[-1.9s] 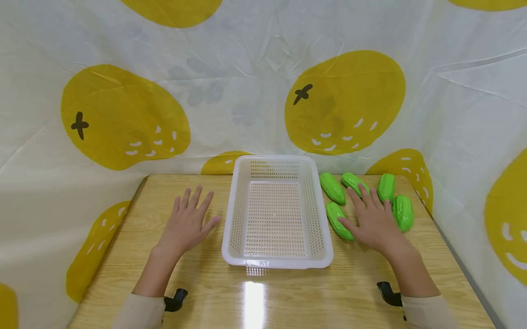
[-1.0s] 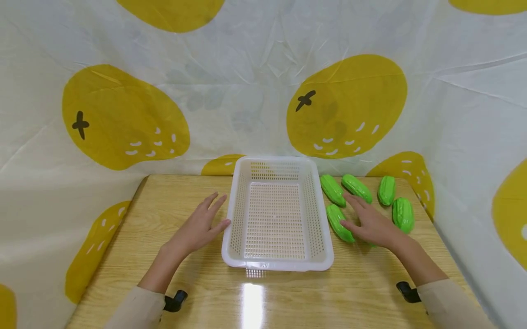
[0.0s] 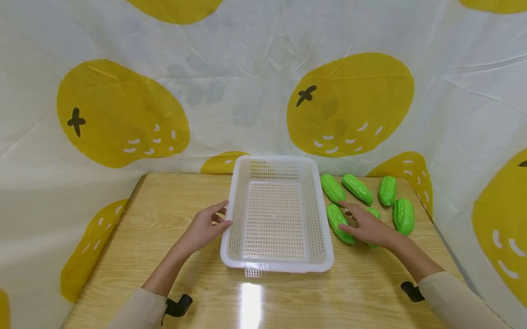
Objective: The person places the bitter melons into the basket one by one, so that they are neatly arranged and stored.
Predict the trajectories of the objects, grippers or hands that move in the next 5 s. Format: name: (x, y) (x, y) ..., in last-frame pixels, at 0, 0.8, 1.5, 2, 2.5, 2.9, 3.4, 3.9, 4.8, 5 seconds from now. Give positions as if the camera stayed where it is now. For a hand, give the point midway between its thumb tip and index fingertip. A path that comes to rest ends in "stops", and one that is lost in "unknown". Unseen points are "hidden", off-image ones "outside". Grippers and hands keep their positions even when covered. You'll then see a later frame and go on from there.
green bitter melon: (339, 224) (339, 224) (338, 226) (340, 224) (348, 213) (348, 202) (338, 189) (313, 189) (277, 209) (272, 217)
right hand: (344, 214) (341, 214) (338, 217) (343, 215) (351, 203) (350, 193) (339, 183) (312, 185) (275, 210) (268, 220)

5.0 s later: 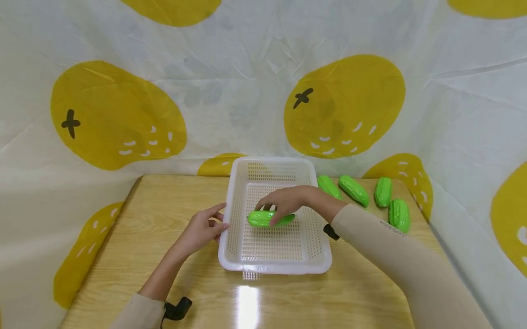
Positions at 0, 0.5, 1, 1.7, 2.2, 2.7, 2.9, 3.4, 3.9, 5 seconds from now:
green bitter melon: (270, 218) (260, 235) (260, 246) (259, 253) stops
right hand: (267, 221) (257, 240) (258, 250) (259, 256) (257, 257) (256, 253) (258, 246) (269, 224) (308, 189) (375, 206)

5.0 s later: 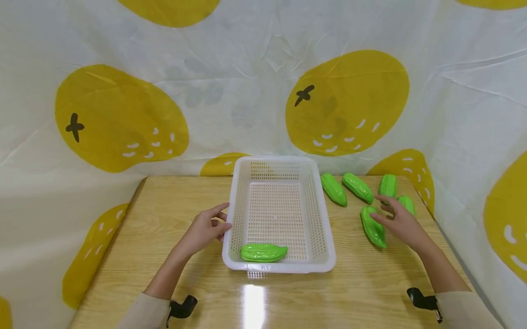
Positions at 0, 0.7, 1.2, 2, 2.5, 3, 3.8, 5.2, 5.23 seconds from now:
green bitter melon: (373, 227) (373, 227) (371, 228) (372, 228) (369, 219) (363, 205) (339, 183) (275, 198) (274, 198)
right hand: (380, 204) (380, 214) (377, 218) (378, 217) (375, 207) (367, 193) (340, 174) (269, 196) (269, 196)

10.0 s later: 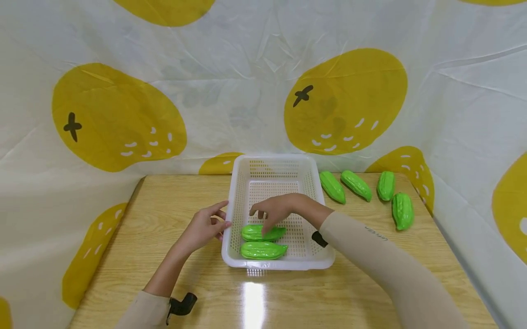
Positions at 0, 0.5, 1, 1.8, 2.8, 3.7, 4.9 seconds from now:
green bitter melon: (403, 211) (403, 211) (403, 211) (403, 211) (403, 211) (403, 212) (412, 204)
right hand: (261, 225) (275, 207) (313, 189) (381, 174) (419, 192) (414, 203) (421, 194)

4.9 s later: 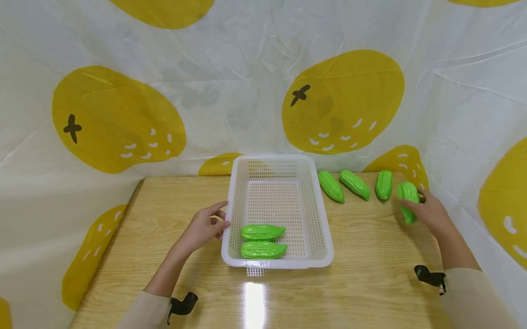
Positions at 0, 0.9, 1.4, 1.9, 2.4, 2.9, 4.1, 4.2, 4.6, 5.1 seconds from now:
green bitter melon: (408, 202) (359, 179) (327, 175) (296, 173) (270, 185) (264, 203) (263, 215) stops
right hand: (417, 192) (363, 171) (328, 167) (295, 170) (269, 183) (263, 204) (262, 218) stops

